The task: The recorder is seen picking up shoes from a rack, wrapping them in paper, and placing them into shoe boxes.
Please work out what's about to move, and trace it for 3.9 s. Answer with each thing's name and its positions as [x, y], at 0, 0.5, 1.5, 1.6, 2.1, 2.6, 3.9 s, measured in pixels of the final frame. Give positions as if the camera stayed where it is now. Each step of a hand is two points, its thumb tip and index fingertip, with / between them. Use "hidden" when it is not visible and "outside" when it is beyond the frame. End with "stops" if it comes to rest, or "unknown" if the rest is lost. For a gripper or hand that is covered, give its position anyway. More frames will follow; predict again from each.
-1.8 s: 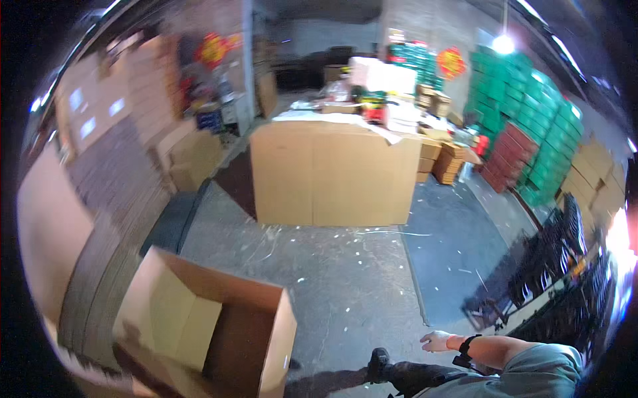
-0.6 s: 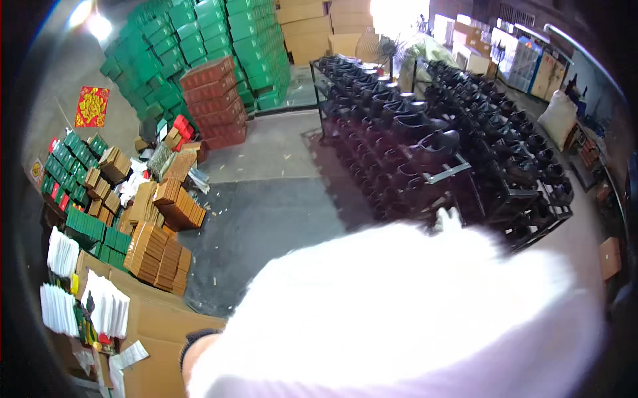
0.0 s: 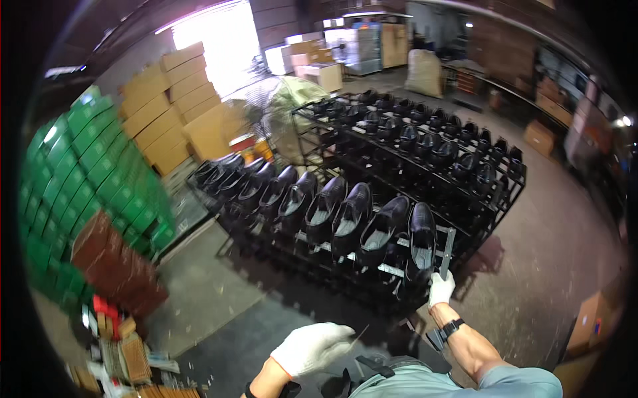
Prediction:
black metal shoe rack: [319, 244] [338, 237] [315, 285] [314, 284] [292, 300] [289, 288] [350, 247]
left hand: [347, 346]/[349, 328] [247, 222]/[261, 219] [225, 191]/[234, 196] [231, 194]/[239, 195] [228, 191]/[235, 196] [233, 205]/[243, 210] [90, 207]/[97, 206]
right hand: [433, 274]/[435, 269] [413, 260]/[412, 255] outside outside outside outside [183, 146]/[186, 151]

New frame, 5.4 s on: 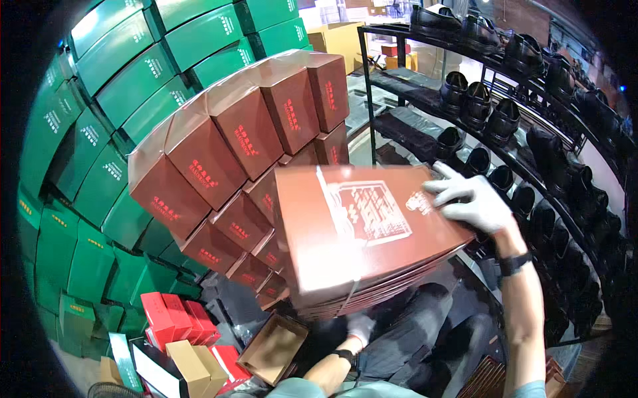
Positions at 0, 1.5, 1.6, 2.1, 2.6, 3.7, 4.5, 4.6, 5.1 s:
bundle of nested maroon shoe boxes: [364, 234] [380, 244] [380, 244] [380, 244] [397, 269] [419, 285] stops
maroon shoe box: hidden [392, 234] [392, 234] [392, 234] [430, 248] [529, 396] stops
brown wrapping paper sheet: hidden hidden hidden hidden hidden hidden [480, 346] [475, 340] [473, 364]
left hand: [379, 323]/[371, 319] [356, 260]/[347, 239] [349, 252]/[339, 233] [338, 228]/[317, 208] [316, 191]/[327, 198] outside [464, 314]/[465, 314] [454, 304]/[456, 304] outside
right hand: [446, 219]/[435, 202] [467, 231]/[466, 232] [494, 297]/[493, 296] outside outside outside unknown

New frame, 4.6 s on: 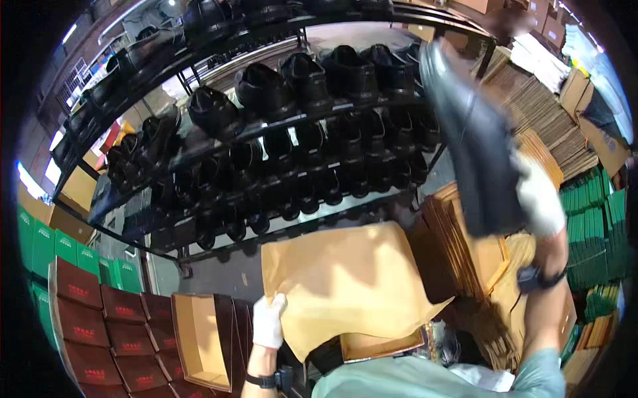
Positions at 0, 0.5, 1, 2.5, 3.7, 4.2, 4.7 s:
black metal shoe rack: [269, 124] [269, 124] [269, 124] [269, 124] [311, 120] [286, 134] [277, 133]
maroon shoe box: [381, 346] [381, 346] [380, 303] [385, 299] [367, 303] stops
maroon shoe box: [201, 340] [201, 340] [201, 340] [201, 340] [201, 340] [201, 340] [190, 301]
pair of black leather shoes: [474, 144] [412, 293] [402, 297] hidden hidden hidden hidden
brown wrapping paper sheet: [344, 284] [367, 298] [370, 337] hidden hidden hidden hidden
orange patterned box lid: [488, 235] [488, 235] [484, 230] [387, 298] [363, 299] stops
left hand: [283, 297]/[287, 293] [434, 353]/[429, 326] [393, 288]/[388, 256] [364, 338]/[342, 305] [144, 103]/[142, 98] [178, 102]/[177, 93] [219, 315]/[211, 309]
right hand: [512, 183]/[500, 157] [404, 272]/[408, 265] [478, 282]/[484, 259] [402, 329]/[431, 285] [450, 26]/[455, 23] unknown

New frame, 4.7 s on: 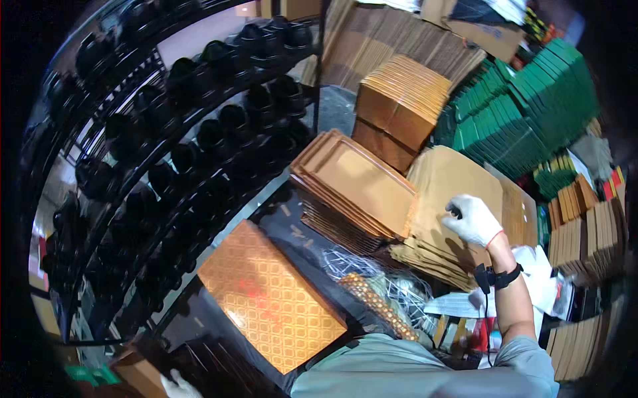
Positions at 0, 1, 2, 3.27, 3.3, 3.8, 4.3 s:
maroon shoe box: [279, 298] hidden hidden hidden hidden [298, 300] [254, 29]
maroon shoe box: [145, 370] [221, 276] [247, 320] [267, 307] [264, 307] [285, 291] outside
pair of black leather shoes: [136, 24] [136, 24] [214, 205] hidden hidden hidden hidden
brown wrapping paper sheet: [454, 199] [321, 227] [258, 300] hidden hidden hidden hidden
orange patterned box lid: [364, 184] hidden hidden [277, 304] [275, 303] [285, 285] outside
left hand: [179, 372]/[171, 370] [293, 261]/[291, 250] [283, 299]/[275, 287] [272, 351]/[224, 325] [252, 338]/[213, 308] [217, 267]/[215, 250] outside
right hand: [447, 219]/[452, 212] [241, 94]/[250, 96] [297, 250]/[279, 231] [316, 323]/[296, 243] [303, 312]/[284, 231] [283, 244]/[282, 184] outside

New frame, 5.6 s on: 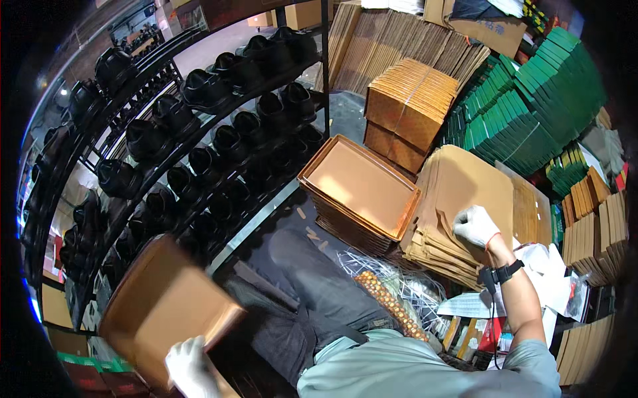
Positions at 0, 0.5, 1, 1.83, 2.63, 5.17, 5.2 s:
maroon shoe box: [169, 310] [258, 290] [269, 290] [284, 290] [279, 289] hidden hidden
pair of black leather shoes: [102, 85] [102, 85] [118, 84] [279, 252] [296, 274] hidden hidden
pair of black leather shoes: [41, 176] [41, 176] [41, 176] [41, 176] hidden [57, 177] [58, 171]
brown wrapping paper sheet: [467, 199] [373, 212] [261, 266] [280, 287] [277, 304] hidden hidden
brown wrapping paper sheet: hidden [455, 191] [455, 191] [455, 191] [455, 191] [253, 274] [259, 279]
orange patterned box lid: [361, 187] [361, 187] hidden hidden [364, 149] hidden hidden
left hand: [202, 357]/[198, 338] [369, 271]/[335, 235] [244, 299]/[247, 290] [351, 311]/[349, 299] [287, 335]/[255, 320] [215, 307]/[216, 298] [215, 310]/[216, 301]
right hand: [457, 226]/[458, 226] [331, 212]/[328, 198] [118, 57]/[112, 61] [280, 249]/[265, 239] [407, 191]/[394, 185] [68, 140]/[63, 141] [71, 131]/[63, 137]

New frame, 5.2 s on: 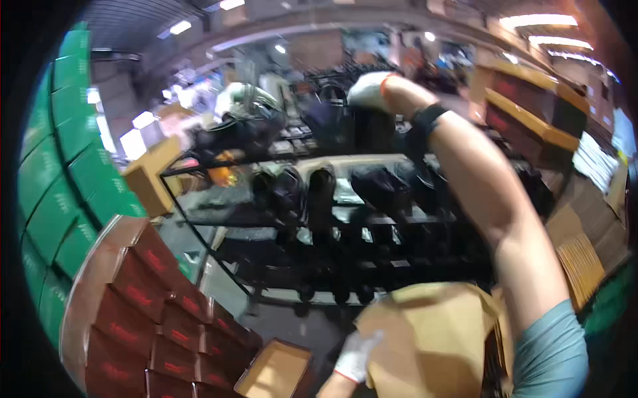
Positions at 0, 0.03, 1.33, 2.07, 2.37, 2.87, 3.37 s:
maroon shoe box: hidden hidden [472, 379] [465, 374] [462, 372] [523, 357] [595, 92]
maroon shoe box: hidden hidden [435, 356] [456, 363] [463, 358] [524, 347] hidden
pair of black leather shoes: [354, 121] [363, 120] [456, 345] hidden hidden hidden hidden
brown wrapping paper sheet: [429, 338] [427, 344] [422, 383] hidden hidden hidden hidden
orange patterned box lid: hidden hidden [479, 373] hidden hidden hidden [594, 75]
orange patterned box lid: hidden hidden [519, 330] [455, 359] [453, 352] [498, 340] hidden
left hand: [386, 338]/[387, 331] [381, 339]/[382, 333] [450, 334]/[463, 290] outside/[408, 362] [446, 319]/[436, 293] [488, 306]/[487, 283] [566, 21]/[552, 14]
right hand: [381, 106]/[369, 99] [394, 105]/[375, 97] [503, 372]/[511, 349] [482, 388]/[497, 349] [497, 327]/[502, 292] [585, 304]/[576, 250] unknown

